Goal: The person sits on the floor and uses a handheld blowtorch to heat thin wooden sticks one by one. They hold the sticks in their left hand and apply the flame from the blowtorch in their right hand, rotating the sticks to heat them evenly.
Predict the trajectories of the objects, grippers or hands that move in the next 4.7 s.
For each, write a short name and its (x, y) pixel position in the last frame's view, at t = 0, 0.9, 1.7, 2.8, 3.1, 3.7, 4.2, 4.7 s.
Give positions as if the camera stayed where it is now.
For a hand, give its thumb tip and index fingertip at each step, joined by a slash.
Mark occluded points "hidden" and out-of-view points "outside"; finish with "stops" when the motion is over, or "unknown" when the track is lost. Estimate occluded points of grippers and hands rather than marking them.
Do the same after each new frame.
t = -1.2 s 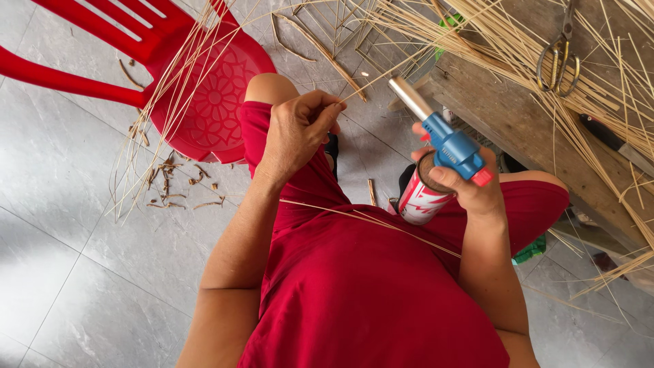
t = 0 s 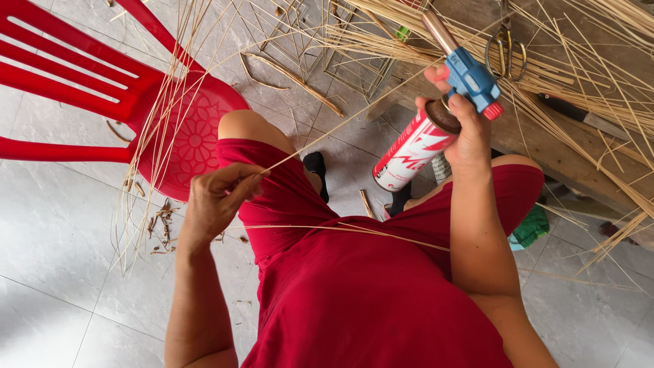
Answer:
blue blowtorch with red and white gas canister: (446, 112) (402, 126) (424, 163) (475, 133) (463, 117) (422, 117) (479, 153) (524, 159)
thin wooden stick: (353, 117) (359, 157) (346, 90) (351, 95) (360, 121) (318, 121) (126, 86) hidden
left hand: (257, 176)/(263, 171) (303, 152)/(309, 123) (295, 139)/(304, 127) (272, 158)/(278, 142) (255, 187)/(265, 170) (233, 177)/(239, 164) (117, 158)/(123, 149) (144, 162)/(136, 153)
right hand: (454, 98)/(449, 71) (396, 117)/(396, 82) (420, 159)/(417, 122) (484, 120)/(485, 91) (476, 104)/(468, 72) (428, 111)/(427, 66) (499, 155)/(482, 109) (552, 160)/(538, 120)

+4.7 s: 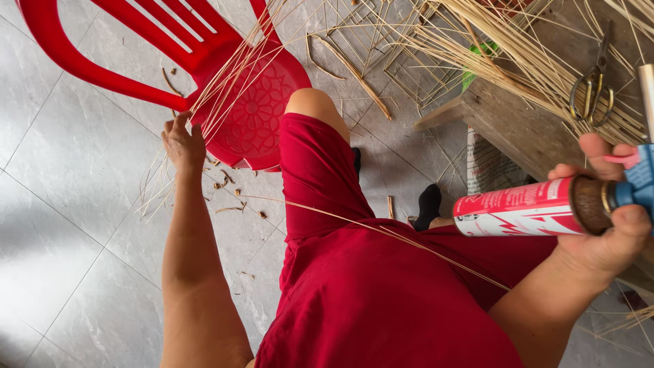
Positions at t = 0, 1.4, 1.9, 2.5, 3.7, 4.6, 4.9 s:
blue blowtorch with red and white gas canister: (591, 204) outside outside outside (578, 206) (591, 218) (540, 177)
thin wooden stick: (380, 231) (429, 217) (409, 59) (416, 107) hidden hidden hidden
thin wooden stick: hidden hidden hidden hidden hidden outside (499, 142)
left hand: (196, 120)/(192, 109) (421, 214)/(425, 215) (410, 82)/(419, 84) (472, 102)/(476, 96) (531, 71)/(533, 74) (551, 21)/(545, 21) (423, 140)/(424, 133)
right hand: (624, 212)/(615, 169) outside outside outside (597, 205)/(591, 169) (616, 223)/(609, 171) (560, 179)/(550, 127)

